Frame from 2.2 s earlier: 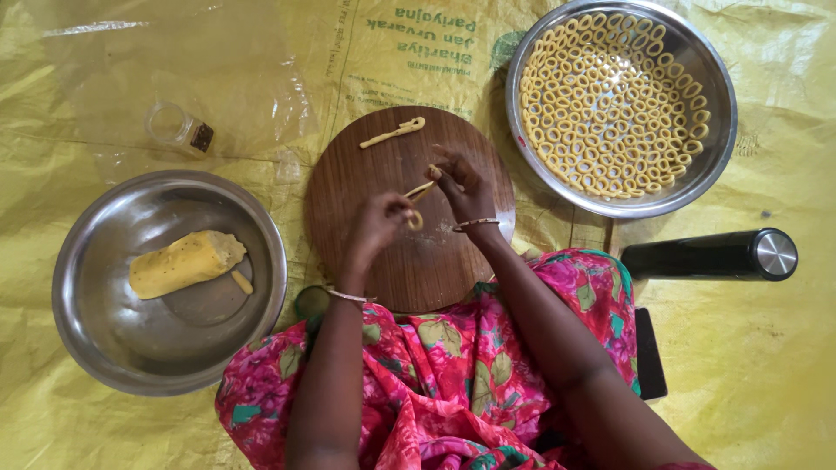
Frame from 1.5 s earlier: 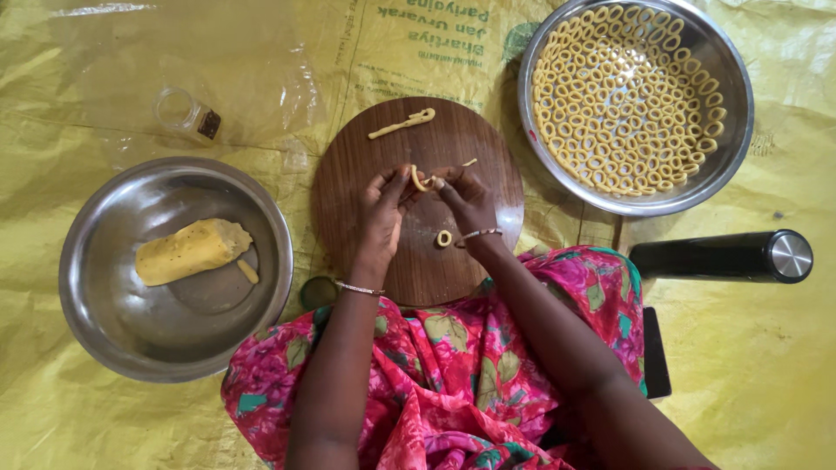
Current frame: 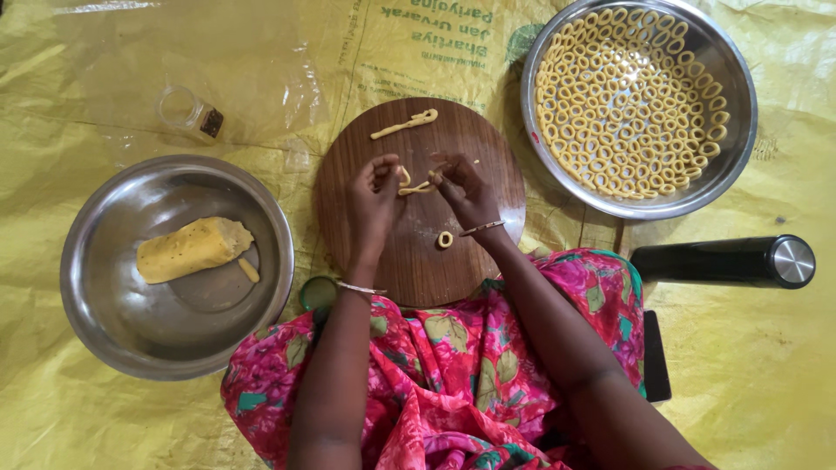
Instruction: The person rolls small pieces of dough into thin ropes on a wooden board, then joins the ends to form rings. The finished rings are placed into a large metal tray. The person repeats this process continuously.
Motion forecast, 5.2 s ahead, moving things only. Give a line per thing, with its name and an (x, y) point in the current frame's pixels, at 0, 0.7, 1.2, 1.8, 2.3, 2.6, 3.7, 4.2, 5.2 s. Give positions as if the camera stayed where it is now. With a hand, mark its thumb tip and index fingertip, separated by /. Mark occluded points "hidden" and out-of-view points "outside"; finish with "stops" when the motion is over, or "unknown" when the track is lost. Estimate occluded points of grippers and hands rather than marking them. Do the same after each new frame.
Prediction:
thin dough rope: (415, 188) (431, 182) (433, 180) (433, 180) (425, 187) (417, 185) (425, 180) stops
small dough ring: hidden (418, 185) (420, 187) (420, 186) (410, 193) (408, 241) (391, 241) stops
left hand: (400, 169)/(398, 161) (408, 175)/(413, 173) (412, 181)/(410, 169) (410, 183)/(410, 170) (404, 186)/(404, 178) (411, 219)/(415, 220) (410, 174)/(414, 172) (421, 181)/(415, 175) (409, 175)/(410, 169)
right hand: (434, 180)/(435, 164) (427, 183)/(423, 177) (429, 181)/(425, 174) (430, 180)/(425, 174) (435, 174)/(433, 166) (439, 171)/(437, 159) (432, 180)/(432, 172) (433, 180)/(423, 166) (421, 189)/(423, 179)

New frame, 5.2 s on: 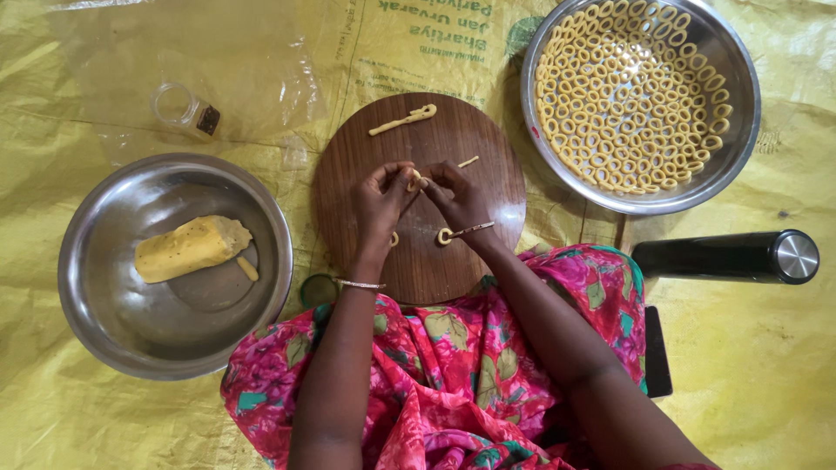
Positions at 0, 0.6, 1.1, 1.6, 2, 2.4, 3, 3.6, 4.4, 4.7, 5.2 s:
small dough ring: (414, 180) (419, 180) (421, 181) (420, 180) (398, 200) (391, 179) hidden hidden hidden hidden hidden
left hand: (410, 171)/(411, 165) (411, 174)/(411, 168) (412, 177)/(411, 169) (411, 175)/(408, 165) (397, 190)/(397, 188) (405, 179)/(414, 187) (409, 174)/(412, 171) (417, 178)/(417, 174) (417, 177)/(416, 173) (418, 174)/(417, 171) (407, 172)/(403, 166)
right hand: (422, 185)/(424, 176) (431, 178)/(426, 172) (431, 177)/(426, 173) (431, 177)/(426, 173) (447, 159)/(445, 147) (425, 176)/(422, 166) (445, 180)/(441, 172) (430, 185)/(429, 176) (429, 187)/(426, 172) (430, 184)/(427, 169) (432, 179)/(433, 161)

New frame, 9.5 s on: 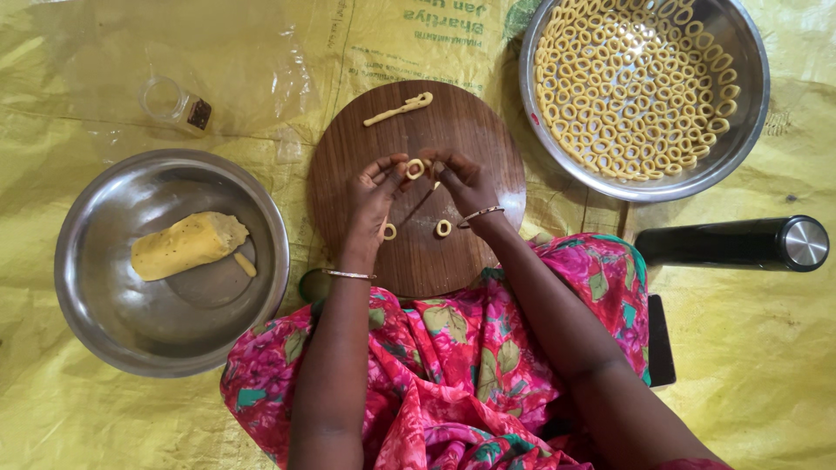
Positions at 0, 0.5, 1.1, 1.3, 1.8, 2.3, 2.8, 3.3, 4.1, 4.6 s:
thin dough rope: (436, 184) (446, 171) (446, 166) (441, 170) (428, 179) (426, 169) (433, 177) (434, 164) stops
small dough ring: hidden hidden hidden hidden hidden hidden (423, 182) (402, 166) (423, 173) (427, 172)
left hand: (404, 168)/(404, 159) (406, 185)/(409, 173) (417, 186)/(417, 174) (416, 175)/(427, 171) (410, 168)/(417, 165) (418, 165)/(421, 163) (426, 169)/(426, 166) (403, 159)/(401, 161) (416, 165)/(417, 164) (410, 164)/(420, 162)
right hand: (435, 167)/(425, 156) (455, 151)/(452, 138) (451, 152)/(449, 135) (427, 176)/(423, 159) (447, 174)/(442, 162) (432, 176)/(435, 167) (433, 177)/(427, 162) (436, 168)/(435, 159) stops

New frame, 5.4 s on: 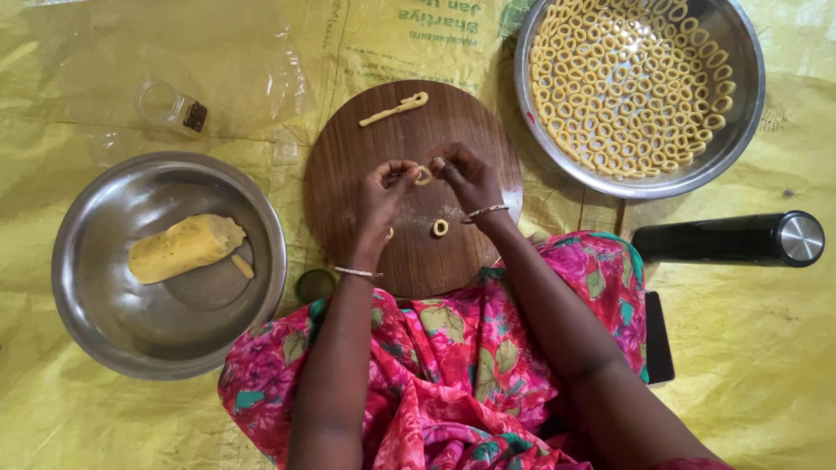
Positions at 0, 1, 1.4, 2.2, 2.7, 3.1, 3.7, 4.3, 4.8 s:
small dough ring: (422, 175) (417, 202) stops
right hand: (437, 163)/(433, 159) (423, 183)/(420, 175) (438, 170)/(437, 160) (438, 168)/(430, 157) (432, 172)/(432, 165) (432, 172)/(430, 166) (434, 171)/(430, 166) stops

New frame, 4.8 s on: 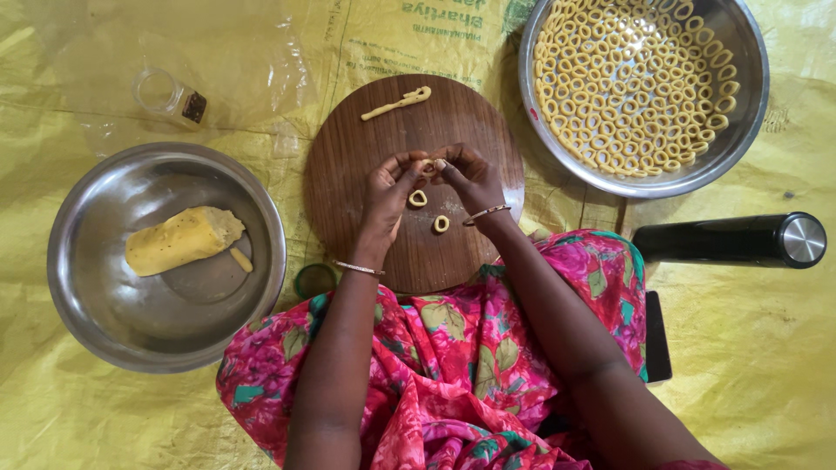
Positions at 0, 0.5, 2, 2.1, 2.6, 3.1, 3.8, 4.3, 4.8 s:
large steel tray of dough rings: (644, 82) (644, 82) (644, 82) (644, 82) (643, 86) (613, 98) stops
small dough ring: (430, 167) (435, 165) (423, 161) (418, 162) (421, 160) (425, 161) (436, 157) (524, 111) (517, 114)
left hand: (419, 162)/(423, 156) (424, 171)/(420, 157) (409, 165)/(410, 154) (408, 165)/(406, 154) (412, 163)/(409, 155) (418, 164)/(413, 156) (430, 165)/(423, 144) (422, 174)/(408, 157) (423, 175)/(412, 158)
right hand: (441, 164)/(434, 159) (443, 159)/(439, 151) (438, 166)/(431, 159) (441, 160)/(444, 157) (547, 136)/(547, 126) (497, 164)/(503, 146) (442, 157)/(442, 156) (522, 106)/(527, 106) (513, 108)/(519, 107)

